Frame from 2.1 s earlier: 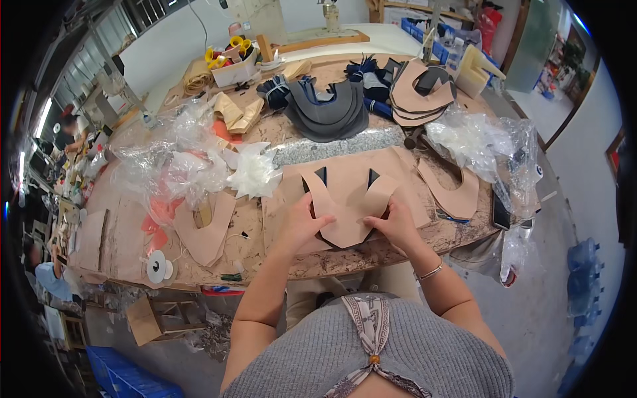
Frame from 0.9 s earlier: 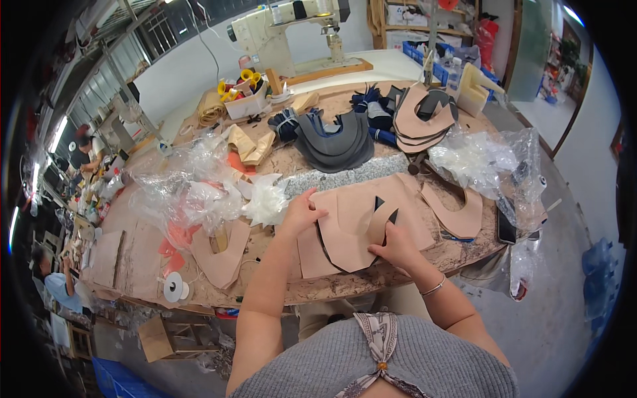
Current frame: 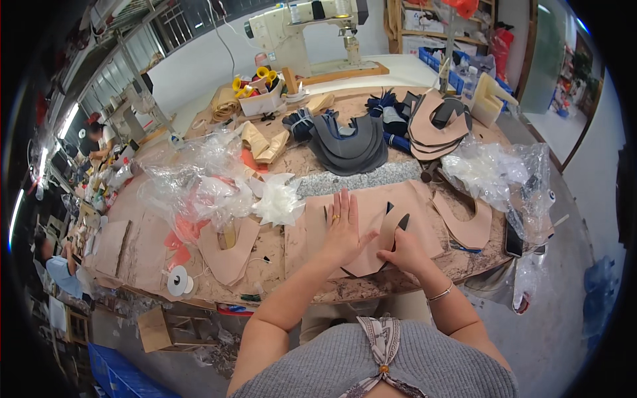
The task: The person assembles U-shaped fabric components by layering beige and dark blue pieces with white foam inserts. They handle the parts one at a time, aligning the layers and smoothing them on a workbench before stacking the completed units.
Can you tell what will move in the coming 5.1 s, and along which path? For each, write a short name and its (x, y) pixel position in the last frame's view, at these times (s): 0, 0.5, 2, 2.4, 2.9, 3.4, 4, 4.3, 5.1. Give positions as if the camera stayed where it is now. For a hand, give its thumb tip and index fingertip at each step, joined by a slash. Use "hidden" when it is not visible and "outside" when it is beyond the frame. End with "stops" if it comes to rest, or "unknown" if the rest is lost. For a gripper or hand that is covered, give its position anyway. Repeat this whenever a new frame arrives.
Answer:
beige U-shaped fabric piece: (366, 255) (363, 250) (360, 243) (356, 242) (350, 248) (353, 243) (368, 240) (426, 83) (426, 136)
dark blue U-shaped fabric piece: (347, 272) (347, 272) (347, 272) (347, 272) (347, 272) (347, 272) (342, 255) (413, 77) hidden
left hand: (377, 235)/(351, 200) (373, 205)/(349, 179) (404, 283)/(388, 240) (397, 285)/(386, 246) (395, 292)/(382, 257) (399, 289)/(383, 255) (333, 240)/(332, 237) (345, 245)/(343, 242) (350, 249)/(348, 245)
right hand: (378, 252)/(389, 237) (380, 252)/(391, 239) (402, 210)/(406, 206) (380, 244)/(383, 219) (353, 253)/(350, 222) (311, 206)/(312, 183) (376, 264)/(364, 251) (446, 104)/(442, 92) (354, 157)/(356, 144)

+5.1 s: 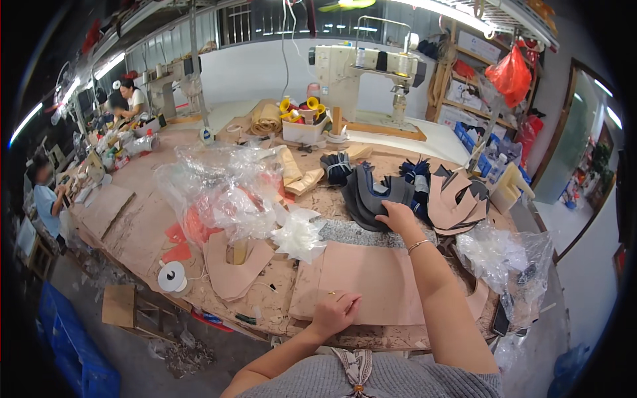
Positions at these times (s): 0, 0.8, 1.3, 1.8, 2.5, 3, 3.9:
dark blue U-shaped fabric piece: (376, 203) (371, 282) (382, 280) stops
bunch of white foam inserts: (299, 235) (300, 235) (322, 212) (302, 228) (309, 232) (313, 249) (304, 235)
left hand: (357, 301)/(357, 297) (288, 251)/(286, 248) (303, 246)/(307, 243) (301, 248)/(306, 246) (311, 257)/(310, 243) (305, 258)/(309, 265) (283, 240)/(292, 232)
right hand: (378, 215)/(383, 204) (364, 299)/(363, 290) (309, 257)/(311, 242) (312, 266)/(314, 262) (323, 248)/(330, 236) (325, 251)/(326, 240) (340, 244)/(337, 242)

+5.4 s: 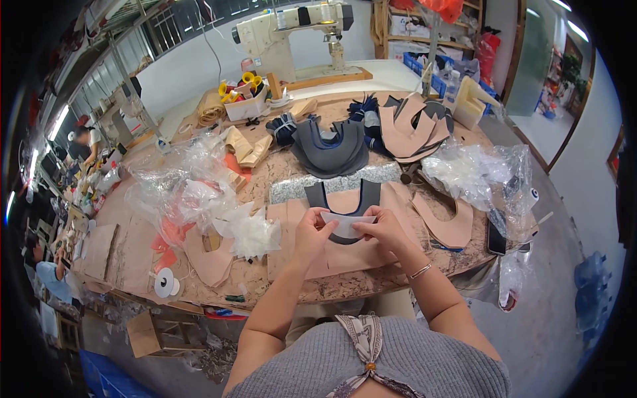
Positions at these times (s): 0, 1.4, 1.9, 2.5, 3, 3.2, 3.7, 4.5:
white foam insert: (346, 225) (343, 224) (362, 241) (362, 241) (362, 241) (362, 241) (362, 241) hidden
beige U-shaped fabric piece: (451, 231) (451, 231) (451, 231) (450, 221) (450, 208) (450, 219) (495, 173) (362, 242)
left hand: (336, 220)/(329, 212) (370, 268)/(351, 230) (346, 259)/(326, 226) (350, 274)/(333, 246) (361, 276)/(351, 250) (424, 276)/(431, 249) (440, 253)/(433, 236) (336, 226)/(354, 221)
right hand: (354, 227)/(360, 220) (366, 217)/(375, 207) (378, 229)/(381, 212) (428, 234)/(432, 222) (453, 208)/(453, 208) (438, 221)/(437, 218) (510, 162)/(511, 160) (389, 242)/(381, 248)

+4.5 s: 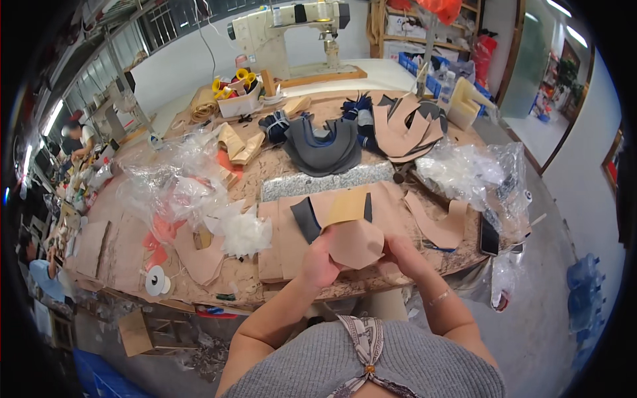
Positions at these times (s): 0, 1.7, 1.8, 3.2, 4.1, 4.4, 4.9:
beige U-shaped fabric piece: (354, 241) (334, 239) (333, 238) (325, 227) (332, 231) stops
left hand: (328, 225)/(347, 220) (304, 210)/(291, 187) (302, 210)/(290, 187) (364, 249)/(342, 215) (378, 273)/(361, 230) (376, 277)/(360, 232) (370, 290)/(356, 254)
right hand: (381, 241)/(373, 247) (354, 239)/(363, 216) (354, 239)/(363, 217) (355, 233)/(356, 218) (364, 204)/(367, 193) (342, 227)/(344, 203) (316, 245)/(307, 222)

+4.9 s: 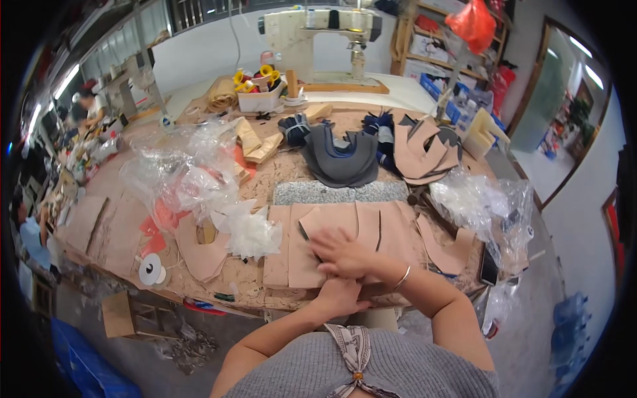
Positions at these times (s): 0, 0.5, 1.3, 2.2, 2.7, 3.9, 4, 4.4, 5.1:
bunch of white foam inserts: (251, 231) (251, 231) (251, 231) (251, 231) (245, 231) (278, 241) (277, 237) (244, 231) (239, 244)
beige U-shaped fabric piece: (340, 247) (337, 253) (428, 107) (421, 154) stops
dark blue U-shaped fabric piece: (340, 163) (340, 163) (340, 163) (332, 166) (367, 236) stops
white foam insert: hidden hidden hidden hidden hidden hidden (292, 231) (386, 241) (377, 240)
left hand: (371, 308)/(361, 270) (363, 293)/(362, 270) (328, 251)/(324, 243) (334, 250)/(330, 243) (274, 258)/(271, 249) (278, 219)/(277, 222) (267, 216)/(265, 219) (230, 230)/(222, 216) (359, 235)/(358, 222)
right hand: (323, 257)/(315, 232) (291, 220)/(292, 195) (435, 132)/(431, 122) (371, 169)/(366, 158) (277, 218)/(273, 205) (307, 223)/(300, 226) (319, 228)/(312, 231) (391, 217)/(388, 215) (371, 244)/(371, 232)

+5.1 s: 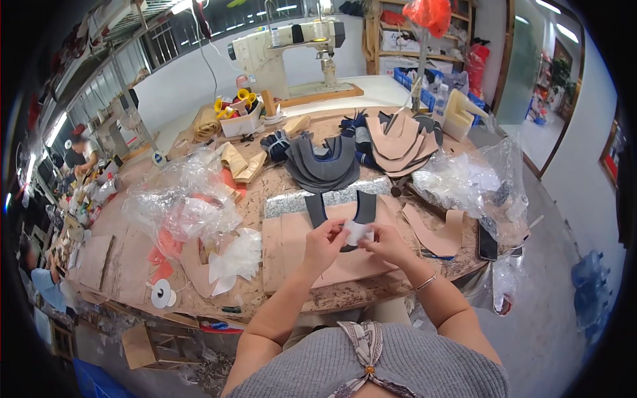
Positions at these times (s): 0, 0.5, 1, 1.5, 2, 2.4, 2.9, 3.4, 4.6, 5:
white foam insert: (356, 233) (343, 237) (340, 238) (338, 235) (333, 237) (349, 250) (349, 250) (349, 250) hidden hidden
beige U-shaped fabric piece: (441, 240) (441, 240) (441, 240) (441, 240) (441, 240) (441, 240) (446, 236) (442, 231) (363, 250) (340, 242)
left hand: (346, 233)/(344, 221) (332, 240)/(324, 224) (330, 241)/(326, 225) (357, 268)/(344, 240) (357, 269)/(345, 239) (349, 274)/(334, 245) (349, 282)/(333, 249) (348, 280)/(333, 254) (343, 231)/(353, 228) (324, 239)/(318, 229)
right hand: (360, 240)/(359, 228) (356, 242)/(360, 240) (355, 245)/(360, 242) (358, 233)/(369, 220) (351, 251)/(348, 231) (362, 250)/(369, 231) (403, 222)/(413, 213) (405, 226)/(414, 209) (384, 244)/(375, 257) (356, 239)/(358, 231)

